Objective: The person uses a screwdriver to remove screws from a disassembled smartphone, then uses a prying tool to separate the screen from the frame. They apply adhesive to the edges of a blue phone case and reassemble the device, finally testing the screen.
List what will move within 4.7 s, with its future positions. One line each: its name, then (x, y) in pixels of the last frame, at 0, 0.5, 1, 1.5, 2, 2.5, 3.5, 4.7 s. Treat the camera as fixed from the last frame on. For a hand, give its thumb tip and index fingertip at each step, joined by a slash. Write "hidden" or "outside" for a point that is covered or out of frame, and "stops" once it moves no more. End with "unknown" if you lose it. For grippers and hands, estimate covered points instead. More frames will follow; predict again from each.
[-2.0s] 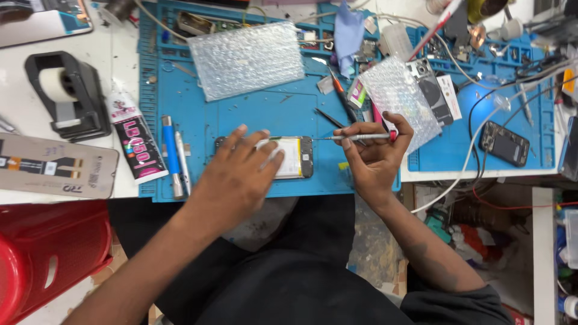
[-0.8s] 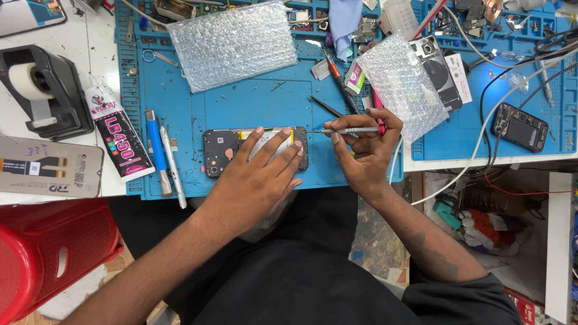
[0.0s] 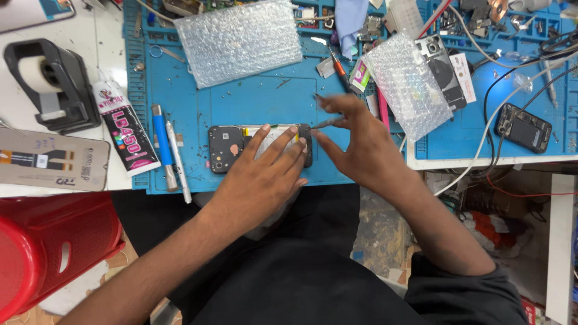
silver precision screwdriver with red cap: (332, 122) (329, 117) (321, 115) (252, 75) (290, 84) (281, 84) (349, 132) (320, 127)
left hand: (304, 185)/(301, 148) (303, 181)/(301, 149) (303, 183)/(304, 154) (300, 188)/(302, 156) (301, 190)/(301, 158) (301, 188)/(299, 157) (305, 192)/(300, 156) (302, 190)/(300, 161)
right hand: (324, 137)/(333, 111) (317, 121)/(335, 99) (312, 124)/(320, 104) (242, 86)/(249, 49) (274, 94)/(293, 54) (266, 95)/(282, 57) (334, 137)/(361, 114) (301, 138)/(317, 111)

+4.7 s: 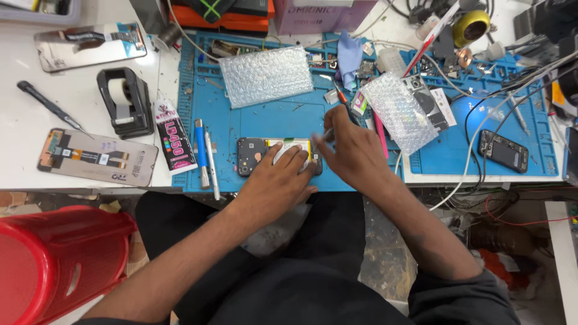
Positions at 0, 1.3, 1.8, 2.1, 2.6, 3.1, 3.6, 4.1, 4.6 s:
silver precision screwdriver with red cap: (329, 134) (329, 141) (330, 139) (314, 104) (291, 96) (291, 100) (365, 152) (361, 155) (360, 155)
left hand: (314, 192)/(312, 166) (321, 215)/(320, 166) (316, 213)/(314, 165) (301, 185)/(294, 160) (245, 138)/(250, 105) (242, 139)/(242, 104) (292, 178)/(302, 158) (307, 192)/(312, 167) (316, 193)/(317, 158)
right hand: (314, 143)/(327, 120) (319, 149)/(328, 130) (322, 150)/(332, 127) (300, 115)/(319, 74) (282, 106)/(298, 66) (280, 110)/(294, 69) (349, 157)/(382, 127) (344, 162)/(371, 135) (345, 163)/(371, 135)

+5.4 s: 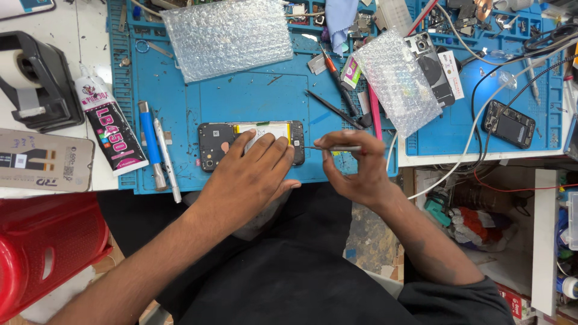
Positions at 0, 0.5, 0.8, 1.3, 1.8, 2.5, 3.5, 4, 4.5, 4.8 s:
silver precision screwdriver with red cap: (341, 148) (323, 134) (323, 131) (323, 127) (294, 80) (341, 97) (340, 121) (341, 121) (340, 124) (314, 140)
left hand: (296, 190)/(286, 147) (291, 188)/(284, 151) (290, 189)/(289, 154) (292, 188)/(291, 153) (291, 190)/(292, 152) (292, 193)/(292, 156) stops
right hand: (324, 151)/(345, 133) (308, 145)/(321, 120) (310, 133)/(326, 106) (311, 136)/(323, 112) (278, 90)/(297, 42) (323, 107)/(357, 66) (323, 129)/(351, 94) (323, 130)/(354, 94) (319, 133)/(351, 98) (306, 149)/(313, 126)

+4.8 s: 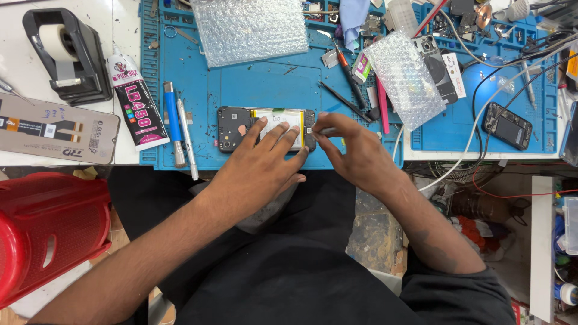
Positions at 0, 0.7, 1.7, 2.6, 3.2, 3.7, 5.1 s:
silver precision screwdriver with red cap: (327, 130) (327, 116) (325, 119) (318, 57) (320, 58) (361, 116) (355, 135)
left hand: (303, 182)/(302, 148) (305, 177)/(306, 141) (307, 178)/(306, 143) (304, 178)/(299, 137) (304, 180)/(299, 139) (296, 144)/(298, 121) (294, 153)/(304, 142)
right hand: (318, 140)/(328, 115) (315, 123)/(328, 100) (322, 123)/(335, 105) (303, 66)/(326, 25) (306, 67)/(331, 28) (347, 122)/(378, 88) (344, 141)/(368, 110)

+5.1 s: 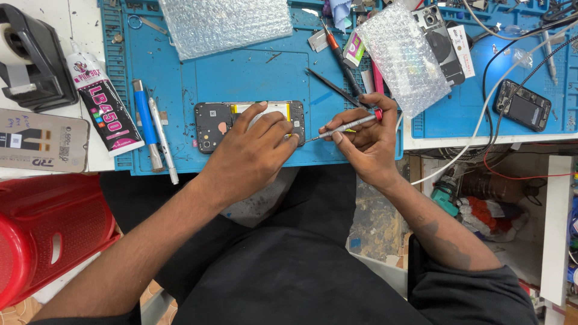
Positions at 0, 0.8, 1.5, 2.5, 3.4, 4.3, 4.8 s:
silver precision screwdriver with red cap: (349, 125) (350, 130) (331, 145) (346, 143) (313, 148) (312, 133) (325, 131)
right hand: (338, 132)/(362, 98) (338, 136)/(364, 104) (314, 150)/(332, 134) (332, 146)/(354, 129) (315, 157)/(323, 146) (309, 134)/(326, 116) (312, 133)/(328, 118)

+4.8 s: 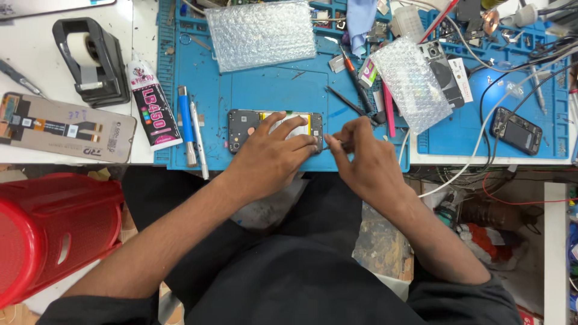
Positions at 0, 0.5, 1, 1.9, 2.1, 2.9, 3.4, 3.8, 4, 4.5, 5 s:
silver precision screwdriver with red cap: (341, 143) (340, 137) (316, 81) (364, 131) (359, 134) (357, 135) (357, 135) (323, 154) (317, 153) hidden hidden
left hand: (299, 159)/(315, 144) (300, 161)/(316, 146) (299, 166)/(310, 149) (294, 163)/(302, 149) (292, 163)/(302, 148) (295, 164)/(301, 149) (294, 164)/(301, 148) (290, 164)/(302, 147) (290, 164)/(303, 146) (272, 170)/(291, 148) (270, 159)/(291, 139)
right hand: (330, 145)/(345, 131) (335, 146)/(344, 125) (307, 88)/(322, 59) (350, 135)/(379, 106) (346, 139)/(371, 112) (345, 140)/(369, 113) (343, 141)/(368, 114) (326, 166)/(328, 152) (318, 162)/(328, 144) (305, 152)/(316, 137) (303, 164)/(309, 138)

